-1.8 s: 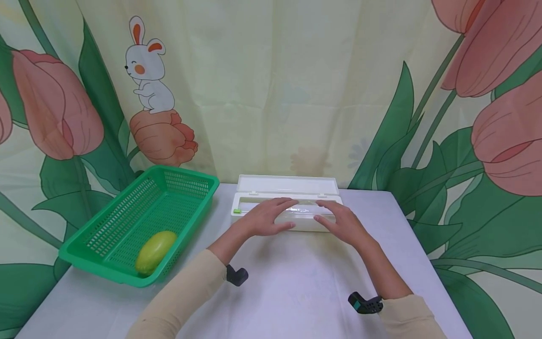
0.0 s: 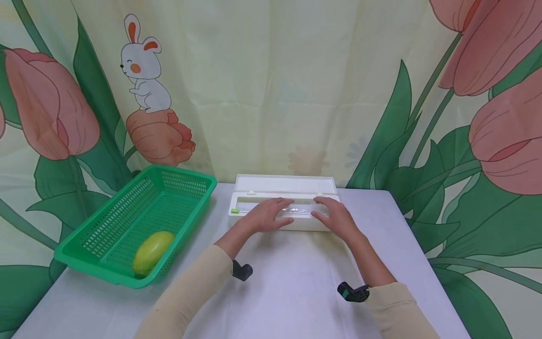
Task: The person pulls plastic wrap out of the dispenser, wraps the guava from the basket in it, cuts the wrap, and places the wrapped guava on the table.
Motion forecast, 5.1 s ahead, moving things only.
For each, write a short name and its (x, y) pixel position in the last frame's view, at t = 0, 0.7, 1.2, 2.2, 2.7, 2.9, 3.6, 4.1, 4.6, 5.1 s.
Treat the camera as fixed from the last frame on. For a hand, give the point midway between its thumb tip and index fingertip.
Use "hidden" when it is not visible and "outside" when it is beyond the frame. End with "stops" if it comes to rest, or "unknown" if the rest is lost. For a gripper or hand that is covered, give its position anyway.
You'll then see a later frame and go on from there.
clear plastic wrap sheet: (297, 209) (298, 208) (301, 208) (301, 207) (296, 206) (291, 204) (291, 202) (284, 203) stops
left hand: (296, 211) (298, 210) (300, 207) (297, 208) (285, 210) (276, 211) (271, 201) (257, 205) (257, 202) (254, 206)

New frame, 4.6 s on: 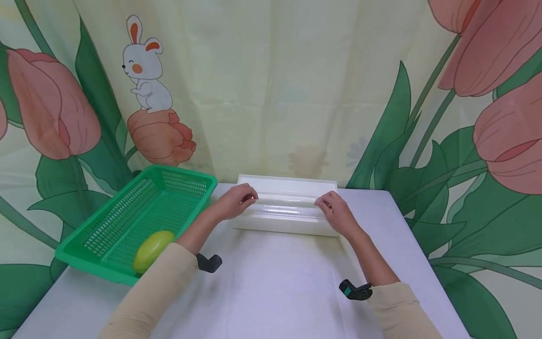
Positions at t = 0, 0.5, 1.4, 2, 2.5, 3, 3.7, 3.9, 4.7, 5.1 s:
left hand: (258, 202) (255, 206) (245, 195) (247, 191) (247, 194) (246, 195) (242, 196) (243, 195) (242, 191) (240, 191)
right hand: (320, 205) (322, 204) (330, 201) (332, 200) (333, 198) (333, 199) (335, 199) (338, 200) (341, 199) (346, 198)

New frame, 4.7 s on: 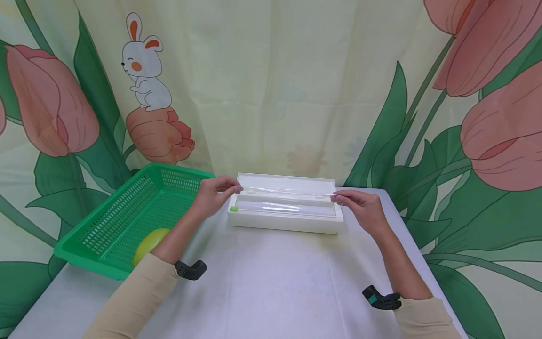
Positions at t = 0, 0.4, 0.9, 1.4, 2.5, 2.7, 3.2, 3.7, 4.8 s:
left hand: (242, 189) (240, 189) (240, 189) (239, 189) (237, 186) (237, 186) (236, 185) (234, 184) (230, 183)
right hand: (339, 197) (345, 196) (347, 194) (346, 193) (350, 189) (351, 188) (354, 187) (357, 187) (365, 189)

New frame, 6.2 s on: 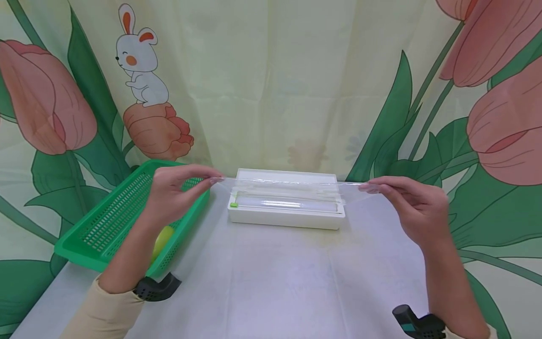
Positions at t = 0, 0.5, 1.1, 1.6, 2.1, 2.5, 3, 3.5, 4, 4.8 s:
clear plastic wrap sheet: (290, 188) (286, 188) (284, 188) (288, 188) (289, 191) hidden hidden (289, 194) (292, 194) (288, 207)
left hand: (219, 180) (215, 180) (210, 181) (207, 182) (202, 184) (200, 185) (198, 185) (200, 186) (207, 185) (219, 194)
right hand: (380, 187) (386, 189) (394, 192) (404, 196) (412, 199) (420, 204) (418, 201) (414, 195) (400, 194) (377, 195)

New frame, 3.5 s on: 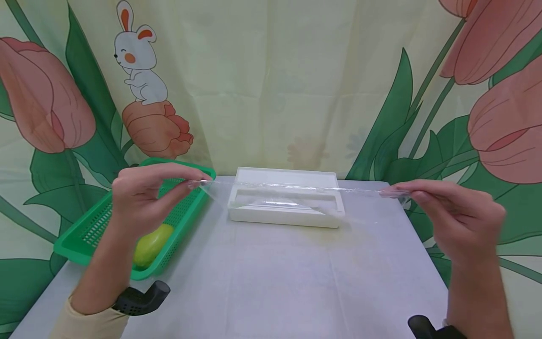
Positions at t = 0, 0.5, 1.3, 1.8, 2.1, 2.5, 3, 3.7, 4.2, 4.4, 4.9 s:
clear plastic wrap sheet: hidden (295, 194) (289, 206) (286, 211) (287, 215) (288, 220) (286, 230) (281, 267) stops
left hand: (200, 185) (206, 184) (219, 193) (218, 192) (220, 197) (223, 204) (226, 211) (238, 229) (235, 222) stops
right hand: (416, 194) (401, 193) (378, 194) (368, 200) (366, 204) (360, 212) (356, 228) (352, 229) (345, 228) (343, 229) (338, 230)

